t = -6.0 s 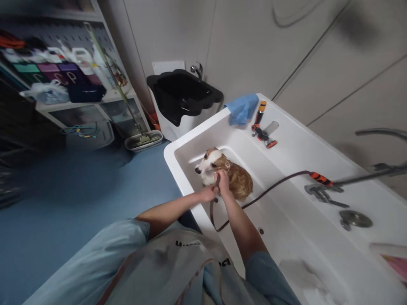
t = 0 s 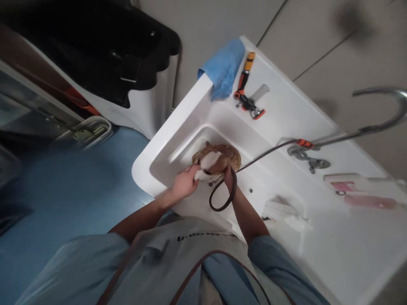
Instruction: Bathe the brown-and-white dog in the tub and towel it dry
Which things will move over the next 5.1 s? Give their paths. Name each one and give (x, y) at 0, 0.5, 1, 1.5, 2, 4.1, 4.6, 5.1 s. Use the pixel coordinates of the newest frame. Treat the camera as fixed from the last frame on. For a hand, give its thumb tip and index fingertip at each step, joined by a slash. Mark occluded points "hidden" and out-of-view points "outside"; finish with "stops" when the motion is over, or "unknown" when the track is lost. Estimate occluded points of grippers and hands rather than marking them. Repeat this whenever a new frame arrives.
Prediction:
brown water hose with orange connector: hidden (236, 187) (248, 177) (240, 185) (237, 187) (238, 176) (233, 179) (229, 184)
brown-and-white dog: (218, 161) (221, 163) (232, 163) (229, 165) (225, 164) (218, 162) stops
left hand: (195, 179)/(200, 168) (186, 174)/(190, 167) (215, 168)/(216, 158) (216, 163)/(209, 164) (206, 181)/(209, 164) (204, 175)/(203, 164) stops

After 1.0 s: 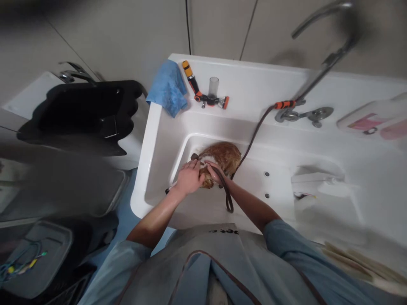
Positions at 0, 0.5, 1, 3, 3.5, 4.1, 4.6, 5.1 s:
brown water hose with orange connector: (239, 167) (236, 179) (235, 181) (237, 169) (235, 174) (235, 179) (236, 176) (239, 173)
brown-and-white dog: (218, 161) (216, 164) (213, 165) (209, 165) (212, 163) (213, 164) (212, 164) (208, 169)
left hand: (202, 173)/(201, 163) (201, 169)/(198, 171) (200, 189)/(197, 172) (196, 184)/(192, 174) (194, 184)/(190, 174) (193, 183)/(189, 175) (191, 186)/(188, 176) (186, 196)/(169, 179)
right hand: (204, 168)/(199, 166) (205, 175)/(197, 168) (206, 187)/(199, 178) (208, 170)/(205, 166) (202, 178)/(202, 169) (196, 184)/(195, 174) (207, 170)/(206, 162) (213, 167)/(212, 158)

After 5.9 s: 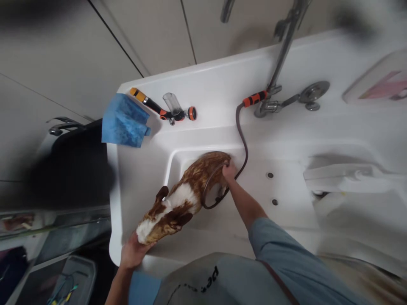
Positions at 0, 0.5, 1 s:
brown water hose with orange connector: (244, 165) (240, 167) (236, 169)

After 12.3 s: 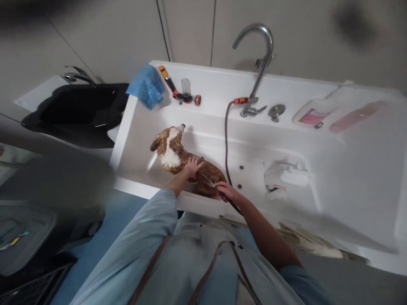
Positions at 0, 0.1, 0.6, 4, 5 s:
left hand: (195, 180)/(202, 162) (197, 180)/(205, 163) (196, 181)/(202, 165) (196, 168)/(196, 170) (195, 180)/(203, 163)
right hand: (216, 188)/(213, 186) (219, 189)/(216, 187) (217, 189)/(214, 186) (214, 190)/(214, 189) (223, 186)/(222, 185)

